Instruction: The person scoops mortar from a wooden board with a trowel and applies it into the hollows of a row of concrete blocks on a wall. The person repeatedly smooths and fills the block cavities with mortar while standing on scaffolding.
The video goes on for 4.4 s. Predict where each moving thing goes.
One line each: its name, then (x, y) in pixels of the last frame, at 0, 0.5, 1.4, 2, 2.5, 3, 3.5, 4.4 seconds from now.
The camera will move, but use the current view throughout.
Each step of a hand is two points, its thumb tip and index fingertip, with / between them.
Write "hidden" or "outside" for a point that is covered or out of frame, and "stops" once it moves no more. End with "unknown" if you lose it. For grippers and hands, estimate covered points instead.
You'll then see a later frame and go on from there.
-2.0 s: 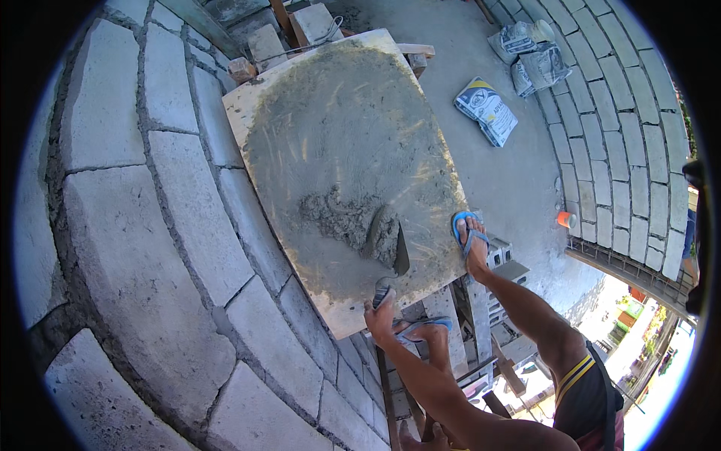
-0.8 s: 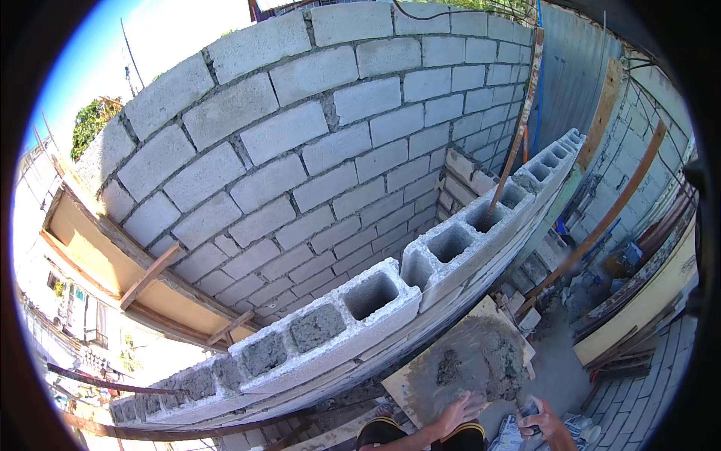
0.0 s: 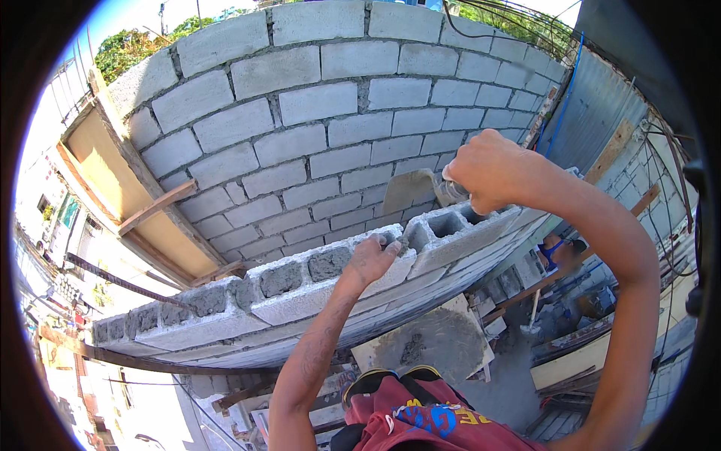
steel masonry trowel: (422, 188) (490, 307) (405, 343) (405, 362) (411, 391) (391, 380) (451, 362) (433, 216)
left hand: (396, 247)/(384, 242) (382, 233)/(371, 200) (348, 412)/(340, 393) (339, 409)/(333, 392) (343, 405)/(336, 389) (399, 389)/(392, 378) (378, 383)/(370, 373) (342, 404)/(333, 400)
right hand: (478, 205)/(475, 188) (472, 348)/(480, 341) (400, 351)/(397, 354) (403, 368)/(397, 371) (407, 397)/(405, 402) (411, 397)/(411, 401) (434, 372)/(438, 373) (482, 217)/(464, 206)

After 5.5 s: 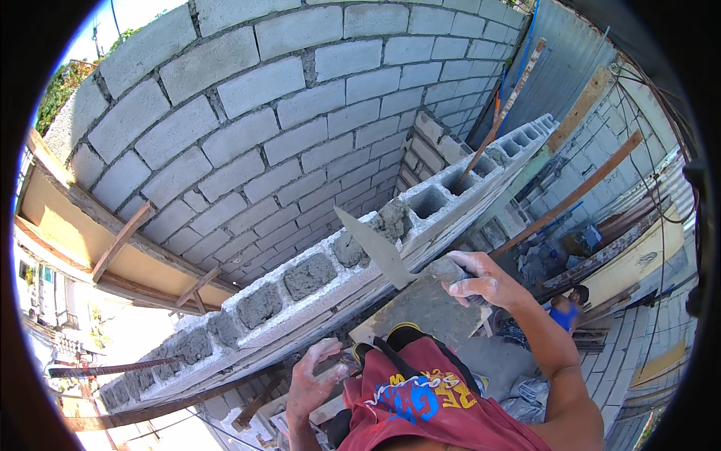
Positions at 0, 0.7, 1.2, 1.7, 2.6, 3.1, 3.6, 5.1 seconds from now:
steel masonry trowel: (389, 259) (404, 277) (393, 276) (420, 257) (403, 252) (546, 291) (486, 315) (421, 349)
left hand: (345, 366)/(329, 339) (305, 365)/(285, 348) (295, 358)/(268, 340) (267, 378)/(244, 346) (271, 383)/(251, 346) (358, 365)/(347, 359) (412, 355)/(409, 355) (416, 349)/(411, 347)
right hand: (454, 289)/(441, 271) (453, 264)/(452, 276) (438, 269)/(447, 285) (454, 266)/(461, 280) (436, 261)/(439, 280) (534, 330)/(518, 319) (470, 328)/(476, 327) (410, 361)/(417, 360)

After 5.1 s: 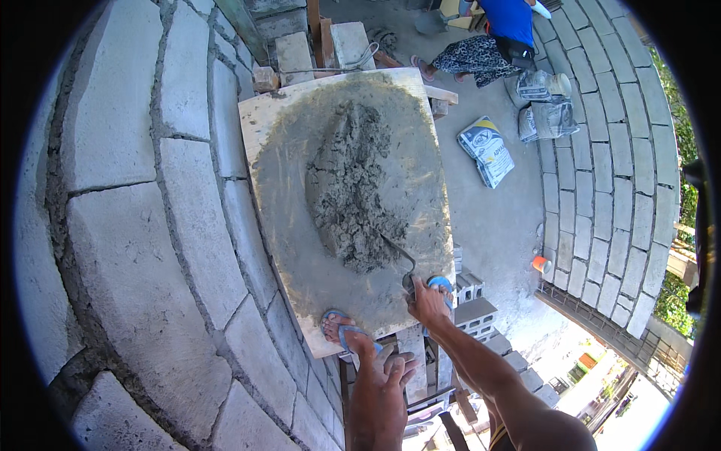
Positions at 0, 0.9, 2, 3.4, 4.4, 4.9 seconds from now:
steel masonry trowel: (402, 257) (409, 301) hidden hidden hidden hidden
left hand: (396, 362)/(384, 346) (387, 364)/(382, 349) outside outside unknown
right hand: (411, 295)/(417, 280) (396, 315)/(406, 303) unknown

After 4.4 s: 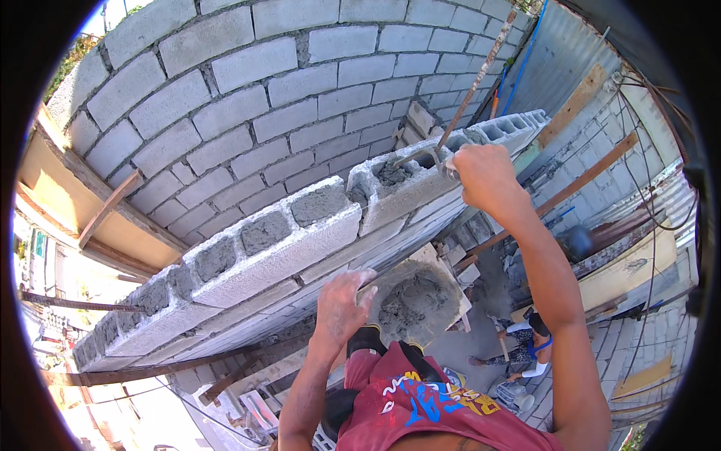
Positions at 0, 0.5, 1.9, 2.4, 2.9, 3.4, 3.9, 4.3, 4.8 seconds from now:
steel masonry trowel: (426, 152) (501, 161) (395, 342) (388, 355) (375, 362) (412, 334) (431, 296) (377, 182) (386, 222)
left hand: (371, 291)/(365, 271) (362, 174)/(375, 166) (388, 355)/(385, 345) (393, 336)/(388, 336) (387, 335)/(380, 337) (381, 335)/(375, 331) (332, 359)/(327, 352) (247, 363)/(243, 358) (257, 377)/(257, 368)
right hand: (468, 189)/(459, 174) (496, 224)/(497, 205) (383, 353)/(390, 353) (378, 356)/(381, 365) (359, 355)/(364, 358) (401, 344)/(402, 345) (419, 321)/(415, 313) (332, 188)/(338, 192) (349, 252)/(364, 246)

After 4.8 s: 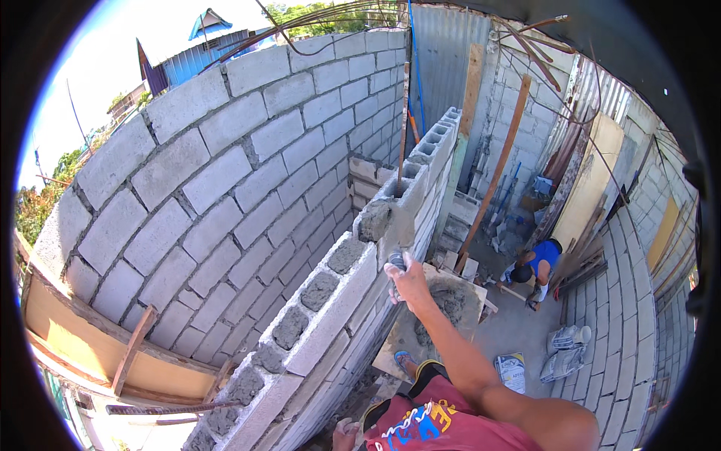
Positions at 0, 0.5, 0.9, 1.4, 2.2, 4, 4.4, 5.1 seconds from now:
steel masonry trowel: (398, 239) (378, 230) (400, 228) (394, 226) (404, 249) (384, 194) (399, 190) (448, 211)
left hand: (358, 421)/(352, 417) (351, 297)/(339, 282) (348, 234)/(348, 225) (341, 238)/(349, 229) (355, 246)/(352, 231) (410, 414)/(405, 413) (418, 418)/(412, 415) (409, 252)/(398, 254)
right hand: (386, 269)/(391, 263) (401, 261)/(403, 247) (403, 256)/(408, 251) (403, 259)/(409, 254) (428, 268)/(427, 253) (415, 186)/(409, 177) (428, 187)/(419, 175) (462, 230)/(460, 218)

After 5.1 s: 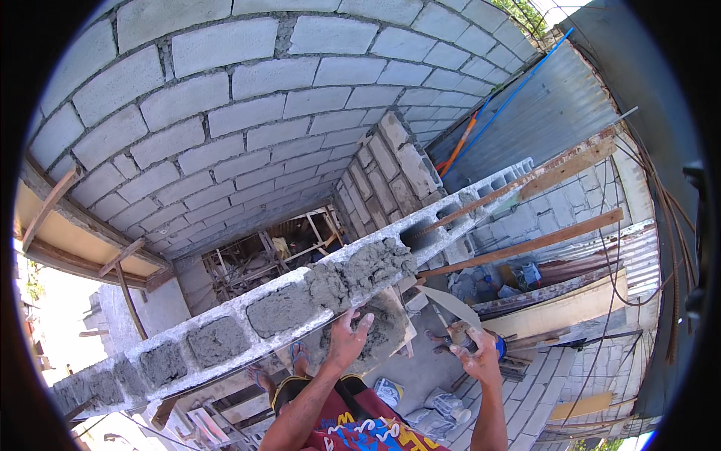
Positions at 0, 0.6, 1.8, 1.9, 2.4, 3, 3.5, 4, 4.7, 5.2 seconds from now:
steel masonry trowel: (455, 312) (537, 263) (439, 288) (438, 308) (424, 298) (385, 301) (392, 306) (415, 289) (456, 283) (412, 397)
left hand: (373, 320)/(360, 305) (384, 319)/(369, 299) (380, 347)/(373, 330) (373, 362)/(366, 347) (286, 393)/(276, 384) (251, 396)/(247, 393) (243, 390)/(238, 386) (257, 403)/(252, 400) (258, 387)/(255, 384) (318, 384)/(299, 359)
right hand: (451, 350)/(460, 332) (472, 291)/(491, 269) (452, 343)/(464, 314) (444, 353)/(456, 323) (444, 348)/(454, 326) (409, 352)/(425, 330) (428, 343)/(419, 328) (455, 301)/(450, 305) (484, 313)/(466, 314) (415, 401)/(412, 404)

